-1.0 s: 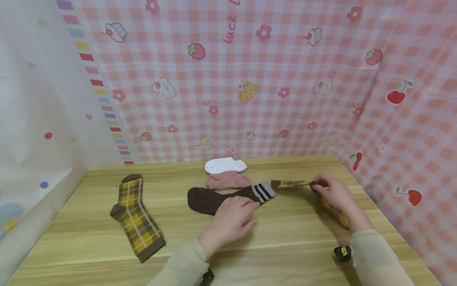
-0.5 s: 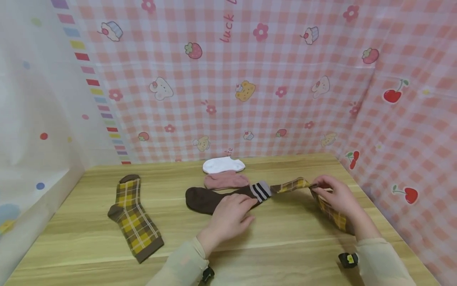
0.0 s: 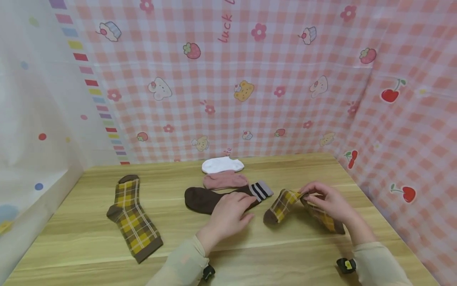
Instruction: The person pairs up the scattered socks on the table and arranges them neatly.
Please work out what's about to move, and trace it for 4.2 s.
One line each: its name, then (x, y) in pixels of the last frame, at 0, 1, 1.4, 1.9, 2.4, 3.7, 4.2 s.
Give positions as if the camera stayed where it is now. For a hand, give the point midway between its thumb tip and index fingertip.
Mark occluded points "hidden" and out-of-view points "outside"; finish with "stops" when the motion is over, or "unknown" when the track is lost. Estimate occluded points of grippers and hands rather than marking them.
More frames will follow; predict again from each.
yellow and brown plaid sock: (305, 201) (294, 224) (294, 224) (294, 223) (294, 223) (277, 205) (268, 205)
left hand: (253, 203) (250, 205) (246, 206) (245, 211) (244, 214) (227, 196) (217, 191)
right hand: (299, 193) (302, 199) (315, 196) (320, 203) (322, 206) (319, 189) (311, 185)

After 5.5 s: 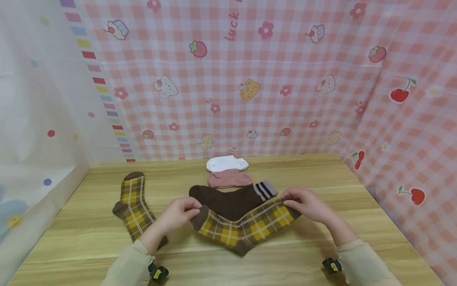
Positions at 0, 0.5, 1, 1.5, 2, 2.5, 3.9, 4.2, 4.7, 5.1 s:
left hand: (201, 209) (198, 213) (196, 215) (195, 215) (194, 212) (193, 209) (184, 199) (177, 197) (160, 192) (151, 188)
right hand: (279, 198) (277, 201) (276, 206) (274, 206) (275, 206) (275, 200) (239, 196) (229, 201) (210, 208) (193, 217)

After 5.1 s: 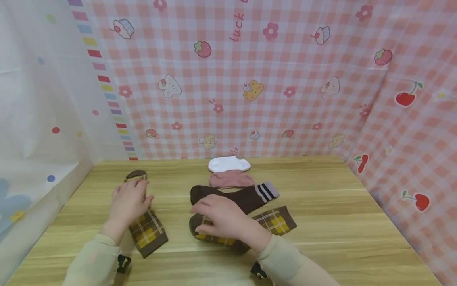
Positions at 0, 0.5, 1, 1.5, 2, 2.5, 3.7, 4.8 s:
yellow and brown plaid sock: (141, 222) (141, 222) (141, 212) (142, 214) (144, 215) (144, 220) (153, 218) (163, 221)
left hand: (153, 187) (145, 187) (143, 190) (143, 195) (144, 199) (148, 204) (141, 188) (142, 186)
right hand: (194, 217) (175, 227) (163, 238) (159, 244) (158, 241) (159, 240) (179, 222) (192, 215)

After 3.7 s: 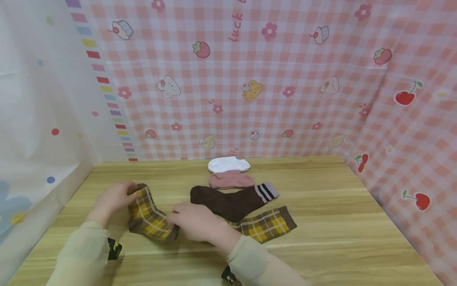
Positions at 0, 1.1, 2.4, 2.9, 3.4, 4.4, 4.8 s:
yellow and brown plaid sock: (149, 218) (159, 220) (182, 214) (202, 206) (221, 204) (240, 228) (241, 231)
left hand: (141, 189) (142, 187) (150, 189) (161, 183) (176, 181) (196, 205) (198, 209)
right hand: (178, 222) (192, 215) (226, 203) (252, 192) (270, 190) (284, 200) (283, 202)

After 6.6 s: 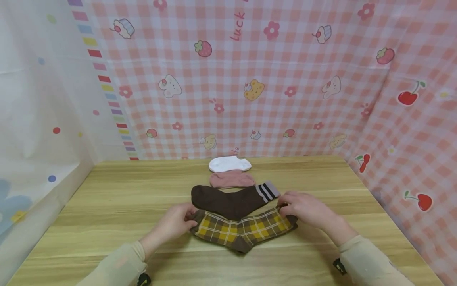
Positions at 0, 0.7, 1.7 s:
left hand: (197, 216) (200, 212) (234, 253)
right hand: (283, 210) (281, 211) (267, 224)

